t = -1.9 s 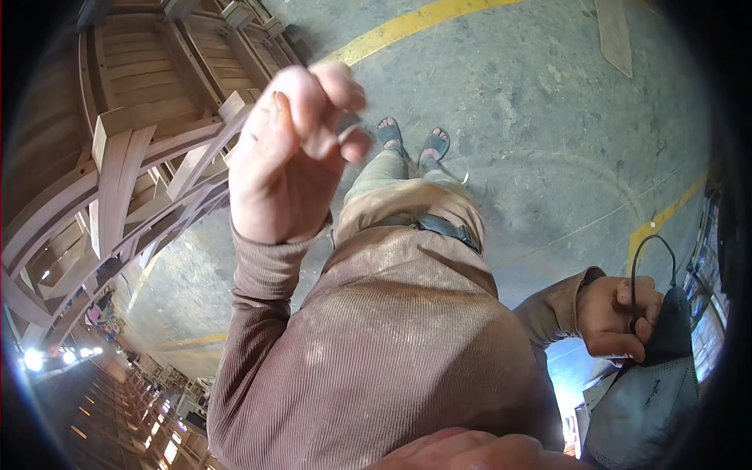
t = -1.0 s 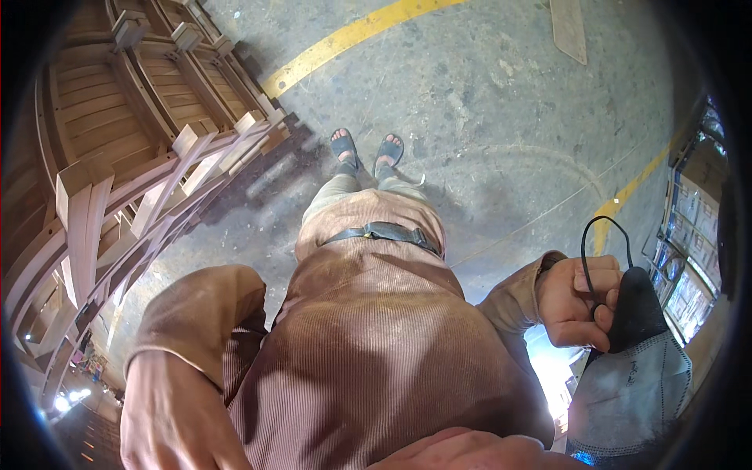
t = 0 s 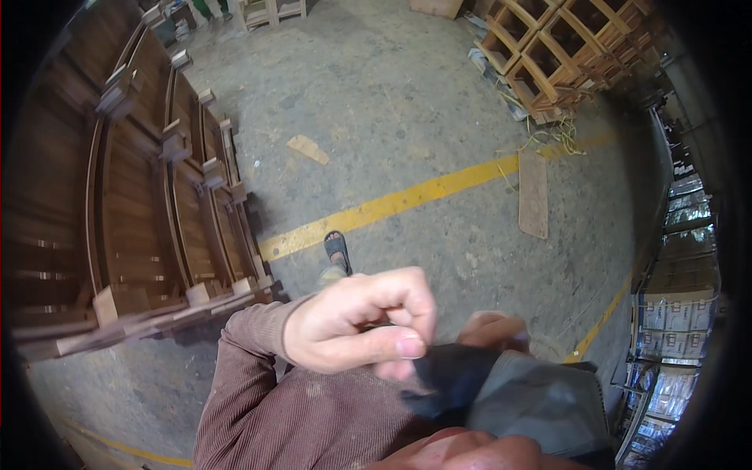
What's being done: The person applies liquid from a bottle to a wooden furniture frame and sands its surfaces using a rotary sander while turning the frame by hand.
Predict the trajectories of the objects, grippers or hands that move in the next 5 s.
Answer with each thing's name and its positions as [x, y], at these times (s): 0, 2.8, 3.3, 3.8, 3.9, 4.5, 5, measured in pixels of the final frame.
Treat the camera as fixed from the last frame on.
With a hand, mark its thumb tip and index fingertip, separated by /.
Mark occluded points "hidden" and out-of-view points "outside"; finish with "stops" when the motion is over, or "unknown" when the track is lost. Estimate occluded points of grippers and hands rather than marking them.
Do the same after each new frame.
left hand: [413, 358]/[412, 342] outside unknown

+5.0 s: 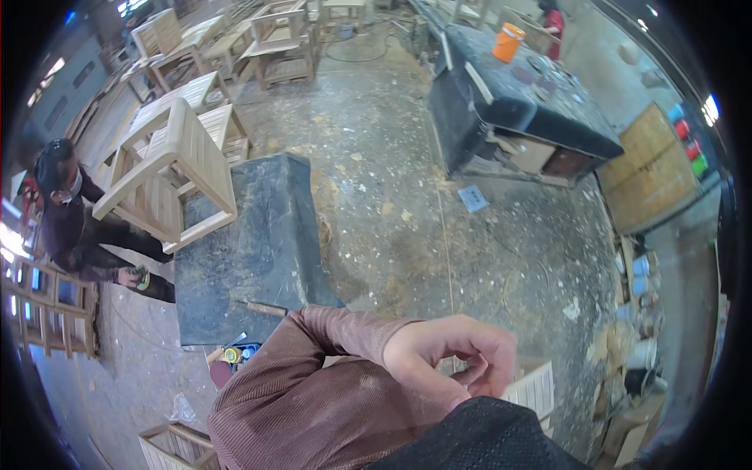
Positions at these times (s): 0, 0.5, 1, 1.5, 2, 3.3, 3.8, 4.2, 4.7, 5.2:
red rotary sander with yellow-green pad: hidden hidden hidden hidden hidden [305, 3] [305, 3] [301, 5] [303, 2] outside
left hand: [459, 415]/[484, 398] [458, 141]/[456, 137] [405, 45]/[404, 43] [382, 46]/[378, 47] [354, 36]/[348, 39] outside outside outside outside outside
right hand: [457, 360]/[460, 359] [484, 235]/[485, 232] [431, 113]/[433, 116] [407, 72]/[410, 81] [373, 39]/[373, 40] [344, 23]/[345, 25] [320, 15]/[321, 16] [306, 18]/[300, 17] [309, 12]/[305, 11] outside

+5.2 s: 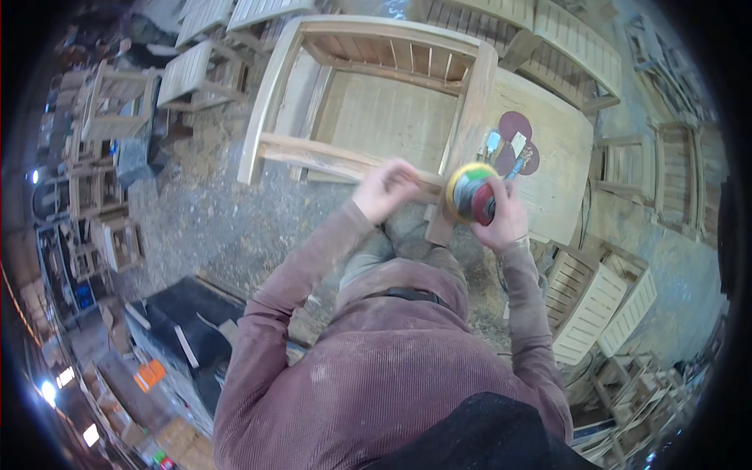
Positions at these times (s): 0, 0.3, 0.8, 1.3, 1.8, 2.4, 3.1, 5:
red rotary sander with yellow-green pad: [474, 195] [426, 174] [470, 25] [485, 46] [443, 17] outside outside [188, 148]
left hand: [412, 191]/[412, 178] [317, 122]/[310, 113] [316, 128]/[317, 127] [318, 130]/[319, 129] [317, 131]/[318, 130] [316, 129]/[317, 128] [305, 130]/[300, 117] [207, 140]/[219, 135]
right hand: [480, 221]/[489, 182] [453, 193]/[471, 167] [491, 29]/[508, 24] [509, 47]/[524, 44] [468, 15]/[484, 13] [428, 0]/outside outside [223, 164]/[220, 151]

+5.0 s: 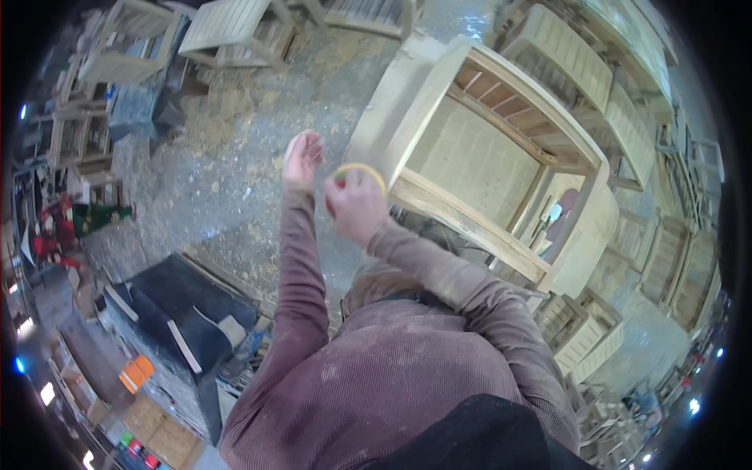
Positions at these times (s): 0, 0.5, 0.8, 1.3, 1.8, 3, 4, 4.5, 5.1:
red rotary sander with yellow-green pad: [354, 188] [539, 275] [546, 341] [492, 360] [504, 351] [544, 326] [544, 308] [548, 296] [573, 253]
small white-blue squeeze bottle: [555, 213] [555, 213] [551, 207] [544, 198] [537, 189] [530, 237] [535, 242] [524, 230] [516, 210]
left hand: [298, 139]/[308, 132] [509, 165]/[514, 157] [586, 244]/[589, 239] [543, 212]/[544, 213] [537, 207]/[535, 207] [533, 249]/[549, 241] [535, 255]/[551, 250] [528, 248]/[541, 234] [523, 226]/[525, 204]
right hand: [343, 193]/[341, 173] [531, 287]/[562, 281] [538, 342]/[555, 352] [486, 361]/[498, 369] [496, 354]/[509, 361] [535, 330]/[555, 338] [536, 311]/[559, 317] [543, 300]/[565, 299] [572, 253]/[586, 253]

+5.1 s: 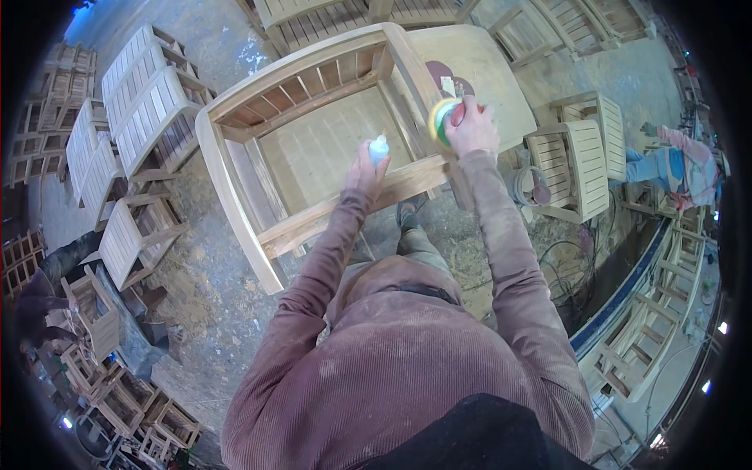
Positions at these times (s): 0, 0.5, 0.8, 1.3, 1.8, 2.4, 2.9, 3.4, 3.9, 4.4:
red rotary sander with yellow-green pad: [449, 121] [438, 128] [438, 137] [444, 129] [464, 136] [457, 106] [387, 20] [397, 23] [391, 23] [248, 71]
small white-blue squeeze bottle: [378, 149] [373, 149] [372, 150] [355, 39] [362, 29] [340, 28] [200, 216] [203, 200] stops
left hand: [384, 160]/[368, 144] [380, 158]/[366, 143] [380, 157]/[364, 142] [355, 46]/[351, 28] [358, 36]/[360, 21] [340, 40]/[334, 23] [205, 196]/[193, 212] [207, 191]/[196, 206] stops
right hand: [447, 123]/[461, 106] [444, 128]/[455, 110] [443, 131]/[455, 113] [447, 132]/[463, 108] [464, 141]/[481, 116] [452, 106]/[466, 81] [387, 8]/outside [390, 11]/[394, 1] [390, 7]/outside [239, 63]/[244, 46]

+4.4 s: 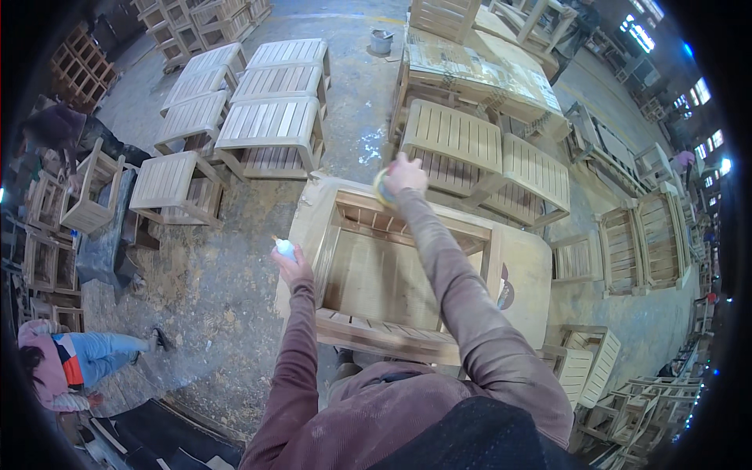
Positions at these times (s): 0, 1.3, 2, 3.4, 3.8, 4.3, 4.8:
red rotary sander with yellow-green pad: [390, 186] [409, 290] [423, 259] [398, 309] [388, 314] [352, 319] [279, 297]
small white-blue squeeze bottle: [284, 249] [306, 206] [300, 204] [289, 306] [290, 306] [283, 308] [264, 318]
left hand: [294, 245]/[275, 246] [309, 214]/[301, 197] [308, 212]/[300, 195] [287, 316]/[291, 300] [287, 316]/[291, 300] [288, 320]/[283, 303] [270, 318]/[259, 318]
right hand: [390, 175]/[402, 163] [409, 295]/[428, 271] [425, 271]/[446, 249] [401, 320]/[422, 295] [392, 327]/[413, 302] [355, 328]/[365, 300] [280, 296]/[278, 281]

